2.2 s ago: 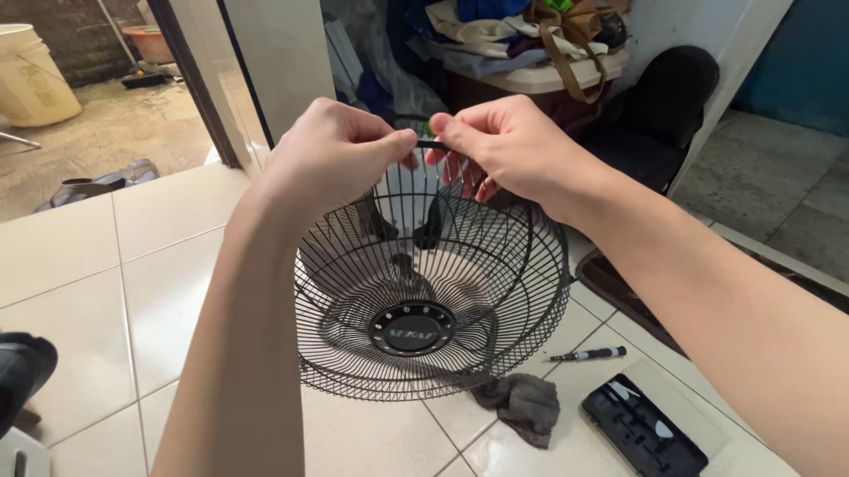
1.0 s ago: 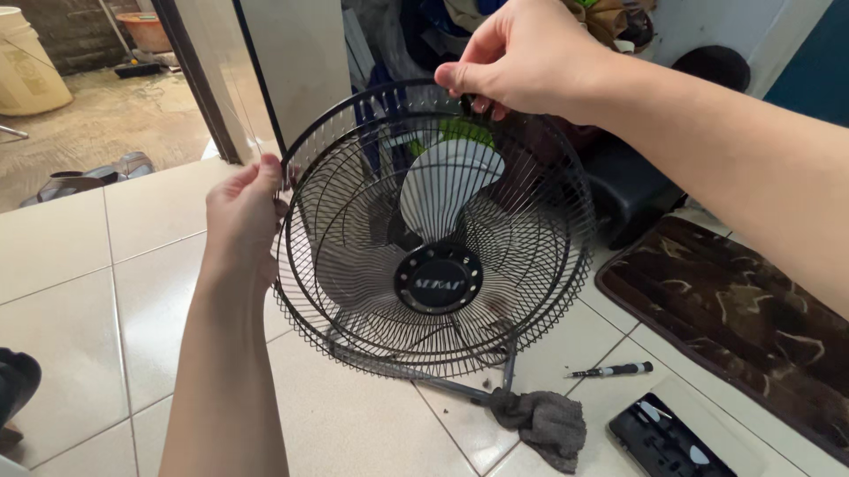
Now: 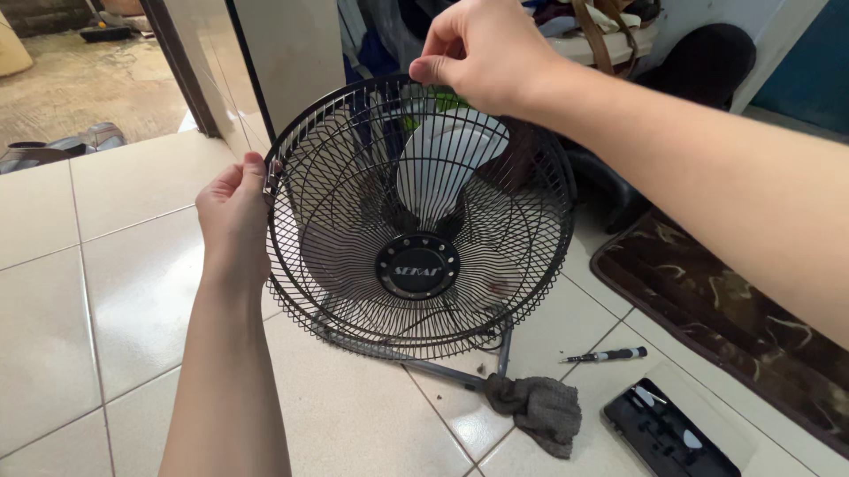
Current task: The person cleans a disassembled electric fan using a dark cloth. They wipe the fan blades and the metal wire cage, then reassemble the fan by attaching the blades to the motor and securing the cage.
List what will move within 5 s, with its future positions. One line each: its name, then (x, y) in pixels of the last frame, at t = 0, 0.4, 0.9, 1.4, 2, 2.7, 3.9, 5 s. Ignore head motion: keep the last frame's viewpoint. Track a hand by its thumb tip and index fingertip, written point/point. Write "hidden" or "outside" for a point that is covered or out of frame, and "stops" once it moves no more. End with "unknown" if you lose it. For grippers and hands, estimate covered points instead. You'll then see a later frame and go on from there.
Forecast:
black wire front fan grille: (419, 232) (417, 235) (420, 232) (412, 231) (413, 233) (425, 219) (432, 214) (424, 209)
black floor fan body with blades: (422, 215) (422, 215) (422, 215) (422, 216) (421, 217) (435, 204) (434, 202) (416, 197)
left hand: (252, 152)/(278, 166) (251, 156)/(275, 175) (259, 155)/(265, 164) (244, 163)/(256, 188) (251, 176)/(249, 193) (256, 178)/(255, 193) (262, 182)/(257, 193) (299, 203)/(286, 210)
right hand: (415, 66)/(427, 73) (427, 71)/(428, 74) (430, 83)/(432, 76) (572, 118)/(551, 128) (562, 189)/(557, 181) (541, 200)/(566, 164) (553, 180)/(556, 155) (338, 198)/(318, 109)

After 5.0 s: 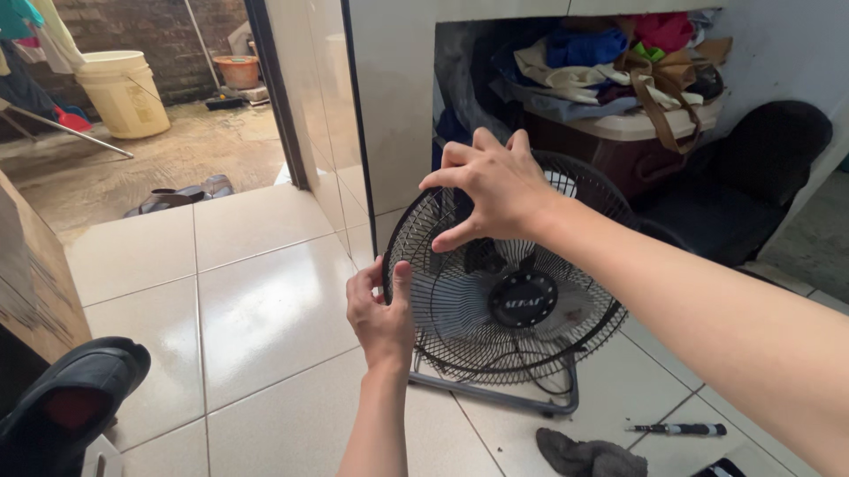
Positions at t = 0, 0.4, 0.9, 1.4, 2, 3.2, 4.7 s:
black wire front fan grille: (511, 274) (515, 274) (515, 278) (510, 280) (483, 274) (482, 266) (504, 273)
left hand: (405, 263)/(387, 266) (402, 267)/(392, 269) (384, 271)/(389, 268) (391, 329)/(364, 354) (480, 396)/(485, 354) (482, 393)/(516, 361) (415, 381)/(436, 385)
right hand: (441, 261)/(429, 189) (433, 257)/(434, 195) (435, 263)/(434, 196) (668, 211)/(672, 206) (647, 325)/(583, 332) (596, 329)/(574, 335) (624, 294)/(645, 280)

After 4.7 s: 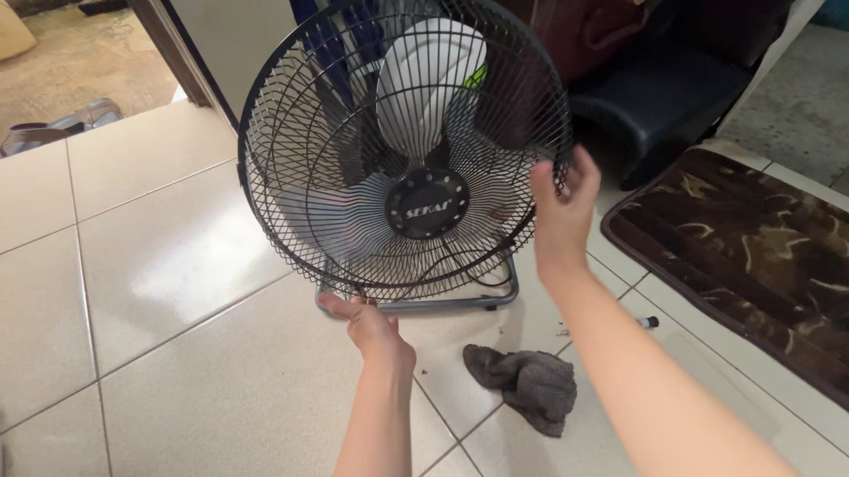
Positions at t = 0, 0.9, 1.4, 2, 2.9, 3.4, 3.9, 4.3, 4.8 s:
black wire front fan grille: (411, 162) (408, 158) (409, 161) (403, 164) (391, 161) (390, 156) (395, 162) (403, 157) (411, 150)
left hand: (322, 297)/(360, 297) (315, 292)/(352, 298) (318, 308)/(370, 301) (359, 315)/(402, 277) (393, 309)/(411, 271) (390, 304)/(414, 272) (384, 314)/(413, 275) (340, 325)/(369, 300) (251, 169)/(229, 156)
right hand: (543, 168)/(572, 151) (474, 63)/(493, 43) (476, 65)/(490, 50) (514, 115)/(583, 72) (488, 223)/(498, 223) (481, 227)/(516, 232) (518, 144)/(556, 114) (488, 98)/(545, 41) (512, 91)/(553, 83)

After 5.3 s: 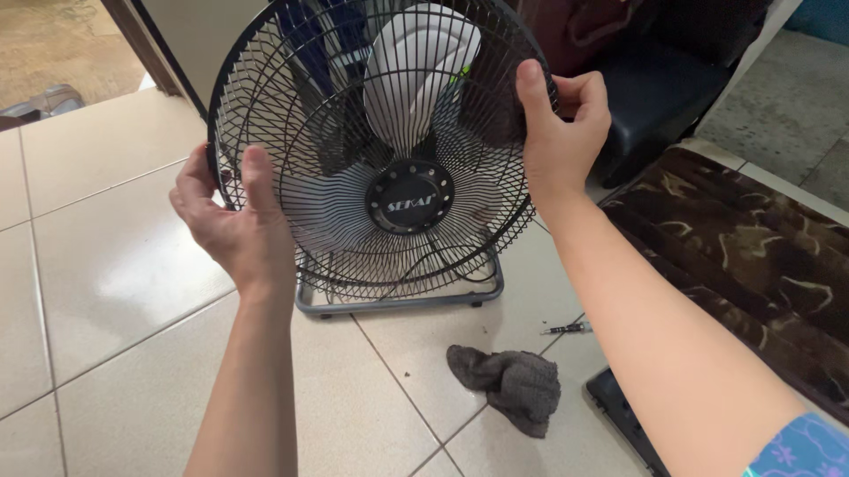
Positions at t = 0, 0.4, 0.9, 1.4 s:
left hand: (261, 144)/(220, 149) (256, 145)/(213, 144) (239, 118)/(136, 105) (271, 58)/outside
right hand: (527, 69)/(546, 96) (530, 68)/(548, 89) (534, 60)/(572, 41) outside

